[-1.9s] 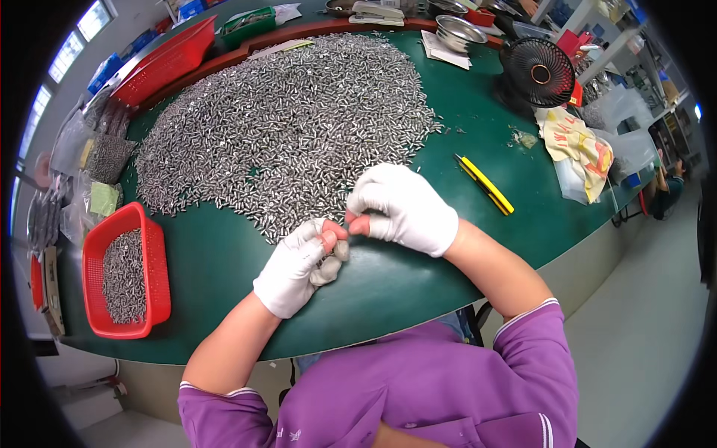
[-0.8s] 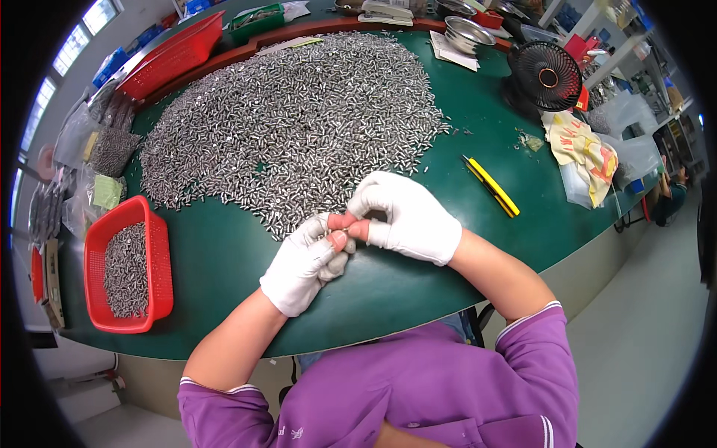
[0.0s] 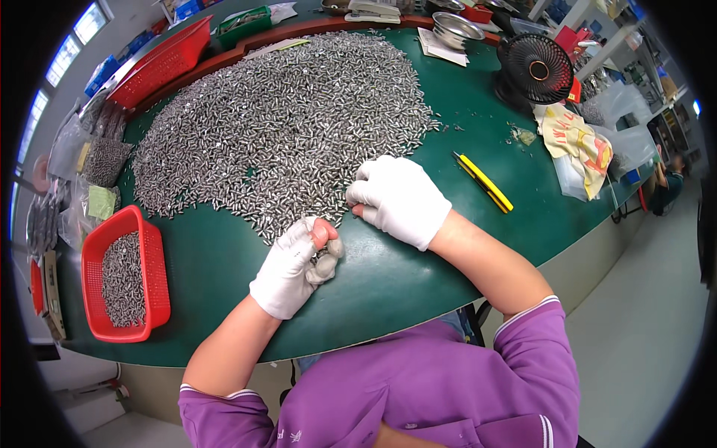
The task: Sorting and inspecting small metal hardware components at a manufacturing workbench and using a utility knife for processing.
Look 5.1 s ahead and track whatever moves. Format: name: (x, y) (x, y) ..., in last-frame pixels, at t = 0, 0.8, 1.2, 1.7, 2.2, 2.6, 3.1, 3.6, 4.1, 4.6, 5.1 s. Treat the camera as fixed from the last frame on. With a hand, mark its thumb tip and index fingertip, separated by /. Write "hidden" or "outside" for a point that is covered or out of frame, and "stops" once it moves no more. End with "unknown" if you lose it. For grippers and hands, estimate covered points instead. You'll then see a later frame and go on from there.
right hand: (358, 209)/(355, 200) (356, 205)/(354, 196) (353, 202)/(357, 194) (349, 214)/(346, 205) (358, 212)/(358, 204) (338, 248)/(340, 229) (351, 211)/(346, 201) (360, 210)/(357, 204) (348, 226)/(349, 214) (355, 198)/(351, 189) (349, 214)/(350, 202)

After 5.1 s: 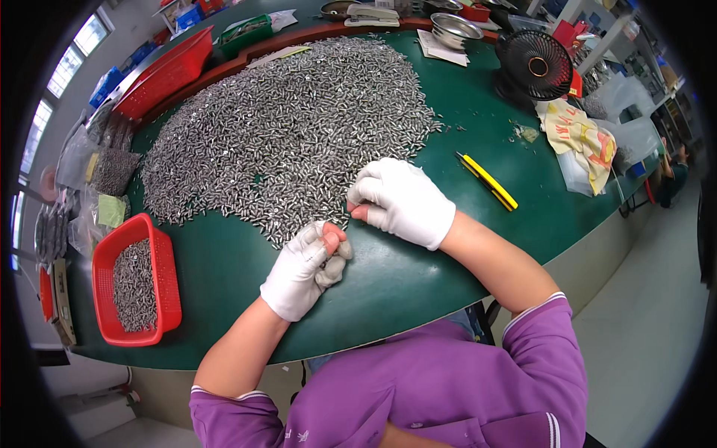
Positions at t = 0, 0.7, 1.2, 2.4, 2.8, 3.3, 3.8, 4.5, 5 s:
left hand: (330, 232)/(340, 240) (321, 227)/(338, 240) (320, 224)/(335, 235) (338, 239)/(345, 244) (322, 232)/(336, 241) (314, 223)/(337, 237) (335, 240)/(343, 236) (322, 229)/(340, 240) (320, 227)/(335, 237)
right hand: (356, 216)/(357, 205) (372, 201)/(371, 190) (375, 204)/(374, 197) (349, 248)/(348, 230) (366, 199)/(357, 193) (374, 197)/(372, 190) (352, 234)/(352, 222) (367, 200)/(362, 191) (393, 188)/(391, 185)

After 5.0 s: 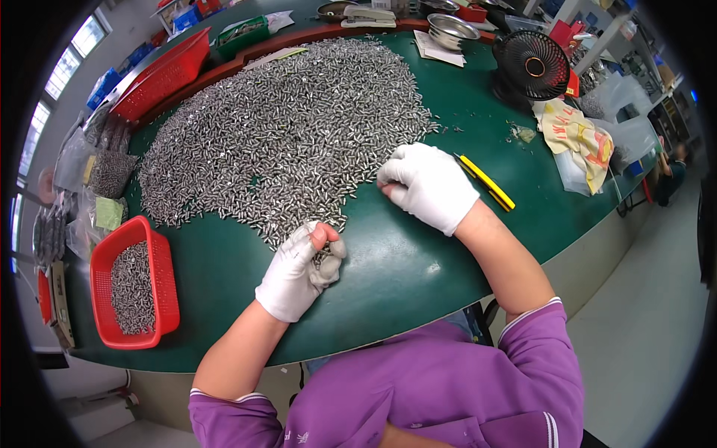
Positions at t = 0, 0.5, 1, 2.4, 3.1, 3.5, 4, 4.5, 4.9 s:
left hand: (318, 229)/(333, 239) (318, 230)/(331, 238) (340, 240)/(343, 244) (328, 236)/(335, 238) (326, 233)/(339, 238) (332, 236)/(341, 240) (308, 225)/(333, 233) (306, 221)/(333, 233) (316, 227)/(333, 232)
right hand: (390, 189)/(389, 187) (369, 219)/(367, 214) (349, 245)/(349, 229) (342, 242)/(347, 223) (345, 242)/(343, 229) (347, 237)/(345, 225) (376, 207)/(363, 203) (364, 202)/(359, 193) (362, 207)/(360, 199)

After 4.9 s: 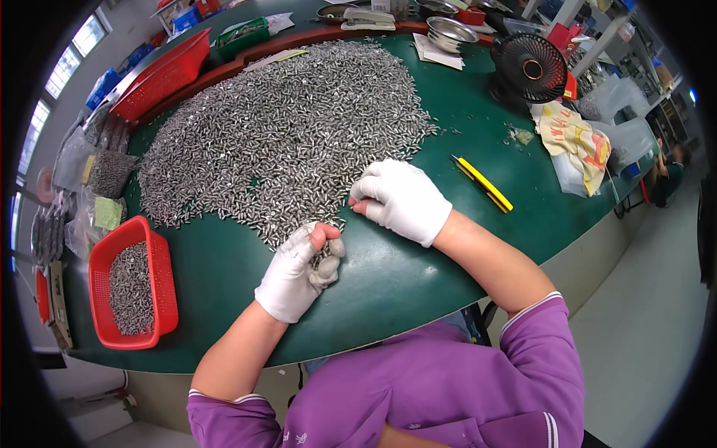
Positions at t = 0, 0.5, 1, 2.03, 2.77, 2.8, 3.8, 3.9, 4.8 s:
left hand: (316, 229)/(332, 233) (329, 237)/(333, 240) (328, 236)/(336, 244) (325, 234)/(334, 243) (310, 227)/(330, 240) (309, 227)/(329, 240) (326, 235)/(333, 245) (321, 230)/(331, 243) (333, 243)/(335, 234)
right hand: (360, 209)/(359, 201) (346, 240)/(341, 227) (346, 241)/(344, 229) (350, 237)/(345, 225) (350, 230)/(347, 223) (350, 232)/(346, 226) (351, 223)/(345, 214) (351, 217)/(347, 208) (339, 244)/(336, 231)

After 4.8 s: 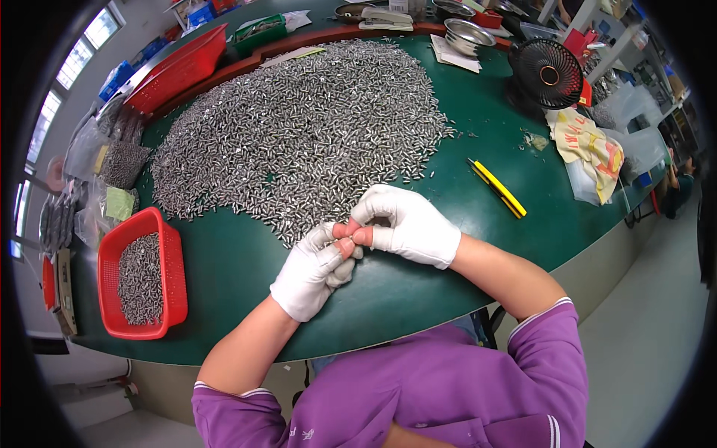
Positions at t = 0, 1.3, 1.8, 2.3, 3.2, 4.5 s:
handful of small metal pins: hidden (332, 261) (328, 261) (332, 262) (337, 252) (329, 275)
left hand: (347, 242)/(349, 232) (335, 233)/(340, 242) (336, 232)/(340, 238) (340, 234)/(349, 242) (340, 223)/(347, 226) (346, 237)/(352, 247)
right hand: (353, 242)/(350, 230) (374, 207)/(370, 199) (365, 221)/(367, 212) (362, 231)/(357, 220) (380, 219)/(368, 213) (362, 247)/(364, 235)

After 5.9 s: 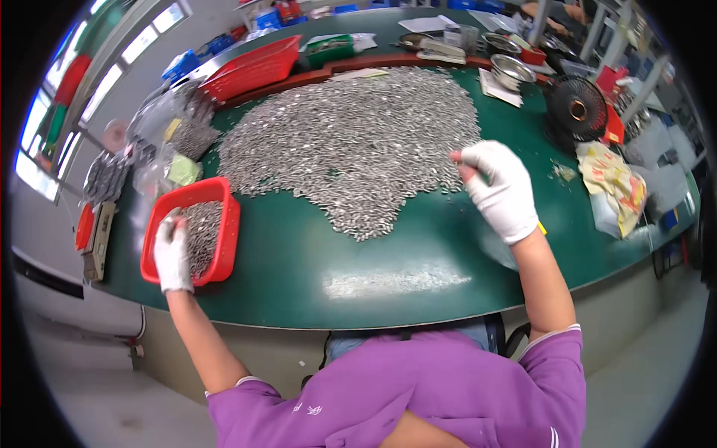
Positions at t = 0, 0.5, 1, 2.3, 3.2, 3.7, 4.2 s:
yellow utility knife: (541, 228) (523, 206) (416, 296) (402, 298) (526, 210) stops
left hand: (181, 222)/(179, 215) (359, 295)/(358, 292) (366, 297)/(364, 288) (366, 296)/(360, 292) (343, 189)/(342, 187) (327, 187)/(335, 187) (328, 189)/(339, 184)
right hand: (462, 169)/(458, 160) (522, 213)/(528, 205) (435, 311)/(418, 290) (422, 319)/(402, 297) (405, 251)/(391, 231) (407, 207)/(400, 199) (378, 207)/(377, 198)

